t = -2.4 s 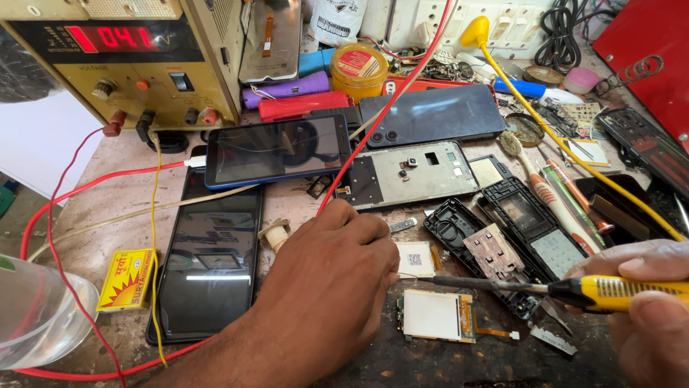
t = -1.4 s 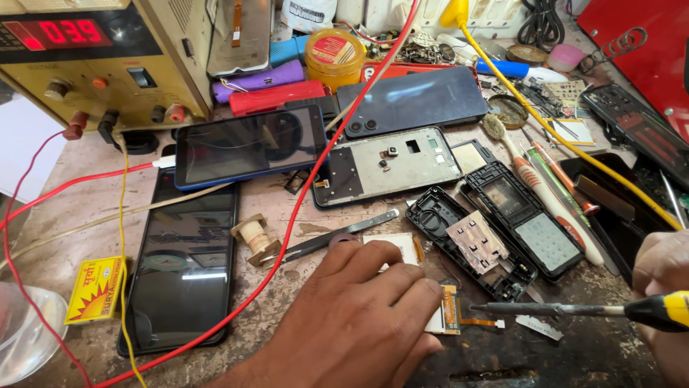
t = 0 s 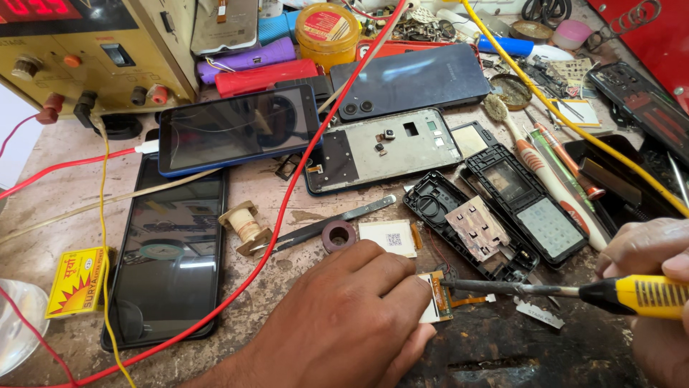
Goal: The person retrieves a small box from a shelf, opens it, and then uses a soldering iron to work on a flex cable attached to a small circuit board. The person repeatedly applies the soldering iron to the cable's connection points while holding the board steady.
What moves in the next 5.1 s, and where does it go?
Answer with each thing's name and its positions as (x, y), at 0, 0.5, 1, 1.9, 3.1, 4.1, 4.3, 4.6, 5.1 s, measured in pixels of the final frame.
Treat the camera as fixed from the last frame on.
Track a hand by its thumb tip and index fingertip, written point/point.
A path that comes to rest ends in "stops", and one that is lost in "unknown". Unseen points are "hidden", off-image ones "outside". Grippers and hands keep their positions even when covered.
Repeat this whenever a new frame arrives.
right hand: (674, 304)/(650, 275) (665, 286)/(650, 257) (661, 290)/(652, 260) (651, 304)/(651, 266) (636, 308)/(623, 293) (642, 318)/(636, 283) (651, 308)/(639, 277) (653, 289)/(628, 275) (639, 296)/(615, 290)

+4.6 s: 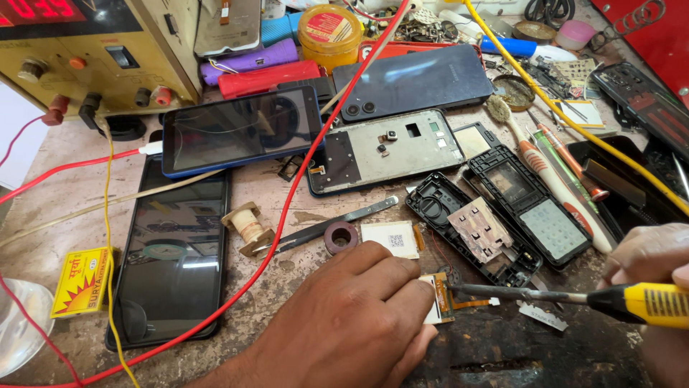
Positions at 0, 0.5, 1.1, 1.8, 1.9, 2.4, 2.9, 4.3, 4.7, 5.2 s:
yellow-handled soldering iron: (617, 302) (614, 304) (617, 301) (616, 308) (620, 302) (613, 300) (622, 303) outside (653, 82) outside
small circuit board with white display and orange flex cable: (433, 299) (433, 298) (435, 299) (434, 300) (434, 299) (431, 297) (428, 294) (427, 305) (419, 304) (417, 299)
left hand: (423, 342)/(411, 314) (425, 343)/(414, 314) (425, 342)/(411, 316) (425, 344)/(411, 315) (423, 342)/(413, 314) (422, 339)/(412, 310) (416, 332)/(414, 301) (428, 330)/(413, 245) (442, 339)/(382, 226) (431, 333)/(400, 239)
right hand: (660, 292)/(634, 278) (646, 299)/(621, 293) (654, 299)/(646, 269) (654, 312)/(620, 309) (655, 279)/(619, 286) (653, 311)/(616, 296) (652, 306)/(651, 276) outside (648, 78)/(661, 78) outside

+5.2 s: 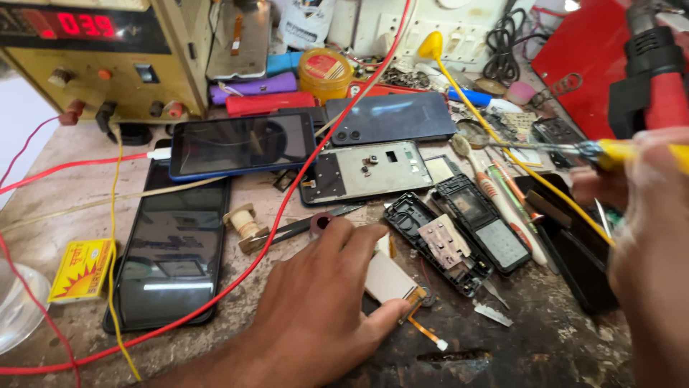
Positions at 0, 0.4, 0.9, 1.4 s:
yellow-handled soldering iron: (605, 152) (580, 372) (569, 378) (564, 368)
small circuit board with white display and orange flex cable: (391, 280) (385, 272) stops
left hand: (402, 309)/(379, 230) (390, 295)/(377, 238) (389, 295)/(385, 233) (386, 292)/(386, 230)
right hand: (647, 162)/(632, 158) (592, 346)/(585, 337) (565, 379)/(561, 372) (605, 355)/(566, 350)

